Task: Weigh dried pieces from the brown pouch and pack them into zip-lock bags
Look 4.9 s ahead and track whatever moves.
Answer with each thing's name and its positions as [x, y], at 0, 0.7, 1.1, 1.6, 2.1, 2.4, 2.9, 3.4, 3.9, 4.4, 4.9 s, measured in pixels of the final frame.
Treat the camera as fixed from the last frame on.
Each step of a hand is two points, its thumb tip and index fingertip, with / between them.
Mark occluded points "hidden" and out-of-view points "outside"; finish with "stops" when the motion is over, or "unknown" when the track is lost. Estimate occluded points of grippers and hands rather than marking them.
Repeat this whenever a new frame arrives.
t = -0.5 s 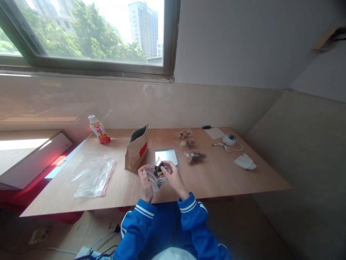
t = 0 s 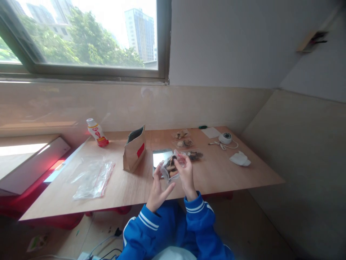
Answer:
clear zip-lock bag of dried pieces: [171, 168] [162, 169] [163, 174] [158, 178] [164, 172] [169, 170] [169, 173] [180, 168] [169, 174] [167, 173] [173, 166]
left hand: [173, 184]/[161, 164] [152, 173]/[151, 164] [152, 174]/[155, 169] [148, 173]/[151, 171] [146, 164]/[153, 161] [155, 165]/[159, 166] [152, 166]/[155, 166] [157, 167]/[158, 158] [144, 162]/[147, 157] [155, 163]/[158, 163] [162, 163]/[166, 158]
right hand: [175, 159]/[178, 156] [172, 160]/[171, 156] [172, 162]/[171, 161] [173, 161]/[173, 157] [171, 158]/[168, 161] [177, 156]/[176, 158] [180, 158]/[178, 161] [189, 159]/[187, 168] [184, 160]/[181, 164] [183, 161]/[178, 167] [188, 162]/[183, 163]

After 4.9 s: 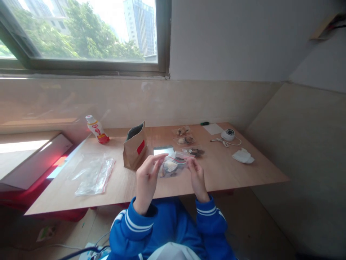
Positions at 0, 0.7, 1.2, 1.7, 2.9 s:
clear zip-lock bag of dried pieces: [172, 165] [172, 166] [175, 174] [178, 176] [172, 176]
left hand: [161, 162]/[166, 157] [154, 166]/[155, 166] [155, 168]/[154, 168] [157, 169]/[156, 169] [154, 174]/[155, 173]
right hand: [189, 160]/[184, 162] [193, 161]/[191, 162] [199, 164]/[197, 165] [200, 165]/[197, 162] [188, 169]/[186, 168]

